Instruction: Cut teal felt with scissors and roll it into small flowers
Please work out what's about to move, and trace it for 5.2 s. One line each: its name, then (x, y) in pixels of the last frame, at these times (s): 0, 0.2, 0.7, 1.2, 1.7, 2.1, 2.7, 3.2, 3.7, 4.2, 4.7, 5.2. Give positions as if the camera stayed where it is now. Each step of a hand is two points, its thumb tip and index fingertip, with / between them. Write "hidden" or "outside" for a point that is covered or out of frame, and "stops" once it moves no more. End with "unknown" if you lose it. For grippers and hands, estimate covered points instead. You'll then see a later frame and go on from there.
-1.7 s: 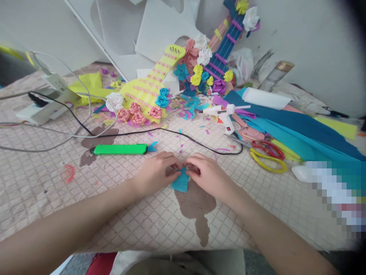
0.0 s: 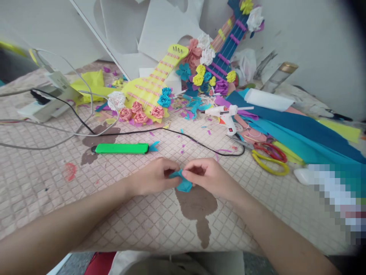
left hand: (180, 179)/(173, 184) (179, 174)/(173, 181) (178, 171)/(185, 171) (179, 171)/(184, 170) (181, 173)/(185, 171) (179, 173)/(185, 169) (179, 173)/(182, 173) (180, 174)/(182, 173) (180, 175)/(184, 172) (180, 174)/(183, 172) (179, 174)/(180, 175) (180, 173)/(184, 170)
right hand: (183, 174)/(182, 179) (185, 171)/(184, 175) (186, 168)/(187, 171) (189, 169)/(187, 174) (189, 170)/(185, 174) (189, 171)/(185, 174) (188, 172)/(185, 175) (189, 170)/(185, 175) (190, 173)/(185, 179) (190, 176)/(190, 183) (193, 180)/(193, 187) (196, 180)/(199, 189)

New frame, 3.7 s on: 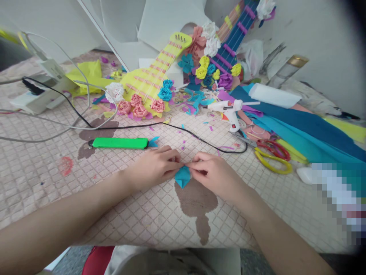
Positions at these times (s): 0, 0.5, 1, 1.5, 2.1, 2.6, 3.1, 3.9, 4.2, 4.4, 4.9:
left hand: (180, 171)/(184, 168) (180, 170)/(184, 168) (179, 170)/(180, 171) (180, 169)/(184, 166) (178, 166)/(183, 164) (179, 163)/(178, 166) (180, 164)/(181, 167) (181, 166)/(183, 169) (181, 167)/(183, 171) (180, 170)/(184, 172) (180, 174)/(184, 173)
right hand: (191, 170)/(186, 175) (191, 172)/(190, 179) (193, 177)/(193, 184) (197, 177)/(199, 186) (188, 167)/(185, 169) (188, 166)/(188, 172) (190, 167)/(185, 169) stops

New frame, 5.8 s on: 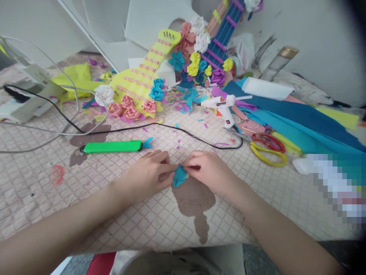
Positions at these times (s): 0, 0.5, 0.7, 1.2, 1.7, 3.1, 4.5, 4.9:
teal felt piece: (180, 176) (179, 175) (180, 175) (179, 176) (179, 174) (177, 173) (179, 162) (179, 163)
left hand: (174, 174)/(175, 175) (174, 174)/(176, 173) (176, 174)/(176, 173) (175, 168)/(172, 173) (175, 165)/(176, 162) (174, 164)/(177, 164) (172, 168)/(172, 170) (173, 169)/(171, 172)
right hand: (185, 167)/(181, 172) (186, 164)/(179, 164) (184, 166)/(179, 168) (181, 164)/(183, 163) (190, 164)/(189, 165) (188, 165)/(179, 167) (190, 166)/(188, 171) (189, 167)/(188, 172)

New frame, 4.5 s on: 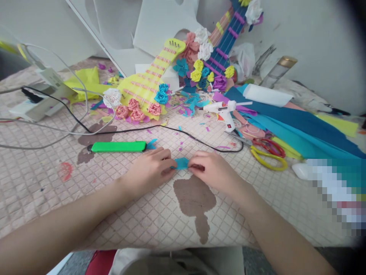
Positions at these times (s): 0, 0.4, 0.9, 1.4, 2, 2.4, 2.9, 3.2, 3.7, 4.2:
left hand: (174, 169)/(174, 171) (176, 169)/(173, 172) (177, 170)/(176, 172) (175, 167)/(174, 170) (175, 167)/(173, 170) (175, 167)/(170, 171) (173, 168)/(168, 171) (173, 168)/(166, 171) (171, 169)/(166, 171) (173, 167)/(176, 160)
right hand: (192, 168)/(190, 172) (191, 168)/(189, 173) (190, 169)/(189, 172) (190, 166)/(190, 171) (187, 166)/(190, 170) (188, 166)/(193, 170) (183, 167)/(195, 169) (192, 167)/(198, 167) (190, 160)/(187, 161) (189, 158)/(184, 161)

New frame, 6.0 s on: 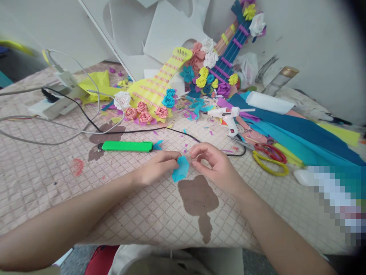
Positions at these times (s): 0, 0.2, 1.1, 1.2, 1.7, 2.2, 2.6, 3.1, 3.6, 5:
teal felt piece: (181, 169) (178, 175) (186, 165) (186, 165) (188, 164) stops
left hand: (181, 165)/(178, 173) (178, 167)/(178, 174) (178, 169)/(181, 169) (178, 169)/(180, 169) (181, 168)/(181, 170) (181, 166)/(180, 169) (180, 166)/(179, 169) (179, 166)/(175, 168) (177, 166)/(185, 166) (181, 164)/(187, 162)
right hand: (193, 162)/(191, 157) (189, 166)/(183, 170) (195, 167)/(193, 171) (195, 167)/(193, 172) (195, 167)/(195, 171) (194, 166)/(196, 170) (194, 166)/(196, 170) (189, 166)/(195, 165) (199, 166)/(195, 166) (194, 164)/(189, 162)

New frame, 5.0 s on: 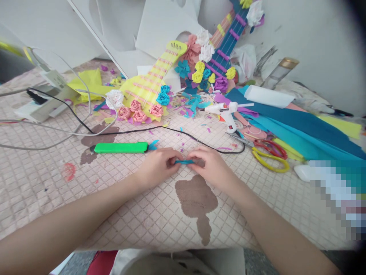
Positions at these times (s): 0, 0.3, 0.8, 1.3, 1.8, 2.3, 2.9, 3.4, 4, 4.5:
teal felt piece: (184, 162) (184, 162) (184, 163) (182, 162) (184, 162) (184, 161) (185, 153) (184, 155) (183, 157) (185, 168)
folded teal felt strip: (154, 143) (154, 143) (154, 143) (154, 143) (154, 143) (154, 143) (154, 143) (152, 144) (157, 143) (178, 171)
left hand: (178, 164)/(183, 162) (179, 163)/(181, 166) (177, 162)/(179, 164) (180, 165)/(183, 161) (183, 164)/(184, 165) (180, 161)/(179, 170) (153, 138)/(153, 137) (154, 145)/(153, 148) (159, 141)/(158, 142) (188, 162)/(185, 165)
right hand: (191, 163)/(185, 162) (189, 163)/(187, 164) (190, 163)/(188, 164) (189, 166)/(184, 164) (187, 164)/(185, 166) (186, 163)/(184, 167) (194, 156)/(191, 158) (193, 156)/(190, 160) (193, 159)/(190, 162) (186, 170)/(186, 172)

